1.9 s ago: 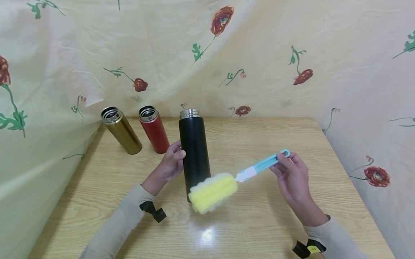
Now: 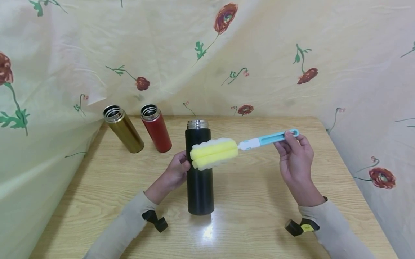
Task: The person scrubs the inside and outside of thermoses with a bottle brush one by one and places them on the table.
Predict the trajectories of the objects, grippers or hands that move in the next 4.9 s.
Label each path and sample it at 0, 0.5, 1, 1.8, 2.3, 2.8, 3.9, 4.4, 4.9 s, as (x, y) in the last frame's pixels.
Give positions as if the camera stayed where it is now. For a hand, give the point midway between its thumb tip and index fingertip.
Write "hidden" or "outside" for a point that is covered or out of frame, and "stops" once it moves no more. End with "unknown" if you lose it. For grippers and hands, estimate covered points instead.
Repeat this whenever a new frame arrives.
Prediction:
yellow sponge bottle brush with blue handle: (246, 145) (248, 143) (247, 143) (248, 128) (248, 135) (250, 150) (252, 175) (254, 156) (252, 132)
right hand: (294, 133) (295, 133) (293, 134) (299, 122) (298, 128) (299, 141) (297, 159) (303, 143) (301, 125)

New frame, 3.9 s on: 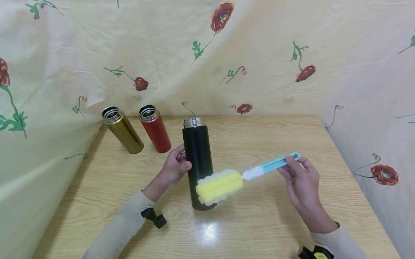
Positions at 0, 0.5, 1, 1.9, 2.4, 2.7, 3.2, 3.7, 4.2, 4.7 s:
yellow sponge bottle brush with blue handle: (251, 173) (253, 155) (250, 131) (246, 170) (247, 183) (249, 174) (251, 155) (249, 133) stops
left hand: (200, 151) (201, 155) (202, 159) (198, 153) (200, 150) (201, 150) (204, 154) (205, 155) (208, 157) (208, 156)
right hand: (296, 157) (301, 141) (299, 123) (284, 150) (290, 159) (296, 152) (300, 139) (303, 126) (302, 127) (301, 128)

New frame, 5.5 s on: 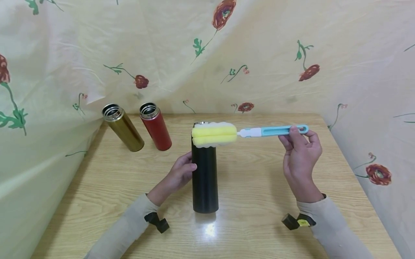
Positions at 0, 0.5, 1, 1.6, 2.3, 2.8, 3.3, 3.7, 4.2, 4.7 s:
black thermos: (204, 170) (203, 165) (199, 161) (200, 161) (201, 164) (203, 168) (204, 168) (204, 166) (202, 162) (203, 155)
yellow sponge bottle brush with blue handle: (248, 133) (250, 137) (250, 165) (248, 186) (251, 150) (247, 127) (247, 127) (249, 138) (250, 163) (254, 177)
left hand: (208, 159) (206, 153) (203, 149) (203, 150) (204, 152) (207, 156) (207, 155) (206, 154) (205, 150) (205, 143)
right hand: (302, 127) (303, 133) (298, 153) (296, 164) (302, 136) (298, 119) (298, 121) (302, 130) (299, 150) (303, 162)

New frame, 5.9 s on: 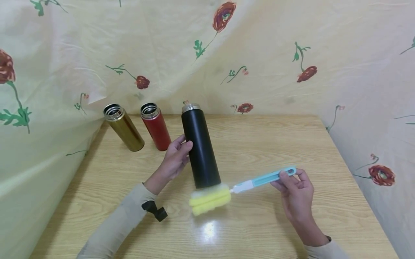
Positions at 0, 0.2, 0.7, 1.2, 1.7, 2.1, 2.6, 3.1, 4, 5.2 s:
black thermos: (200, 148) (200, 148) (201, 148) (201, 147) (199, 145) (202, 146) (198, 135) (194, 130) (191, 127) (190, 125)
yellow sponge bottle brush with blue handle: (242, 187) (242, 187) (242, 187) (246, 187) (250, 187) (249, 188) (255, 183) (265, 177) (285, 153) (299, 141)
left hand: (201, 137) (201, 137) (201, 136) (201, 136) (200, 134) (201, 135) (200, 131) (197, 127) (194, 124) (194, 123)
right hand: (292, 173) (292, 173) (292, 173) (298, 174) (304, 174) (300, 175) (308, 171) (319, 166) (335, 173) (329, 166)

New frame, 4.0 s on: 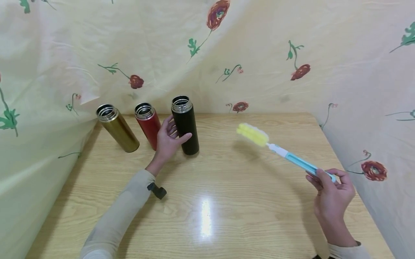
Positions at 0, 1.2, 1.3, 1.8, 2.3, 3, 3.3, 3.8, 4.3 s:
yellow sponge bottle brush with blue handle: (281, 151) (293, 139) (297, 139) (298, 143) (296, 147) (289, 151) (287, 153) stops
right hand: (329, 170) (323, 163) (323, 163) (322, 165) (319, 168) (308, 174) (303, 175) (301, 178) (299, 180)

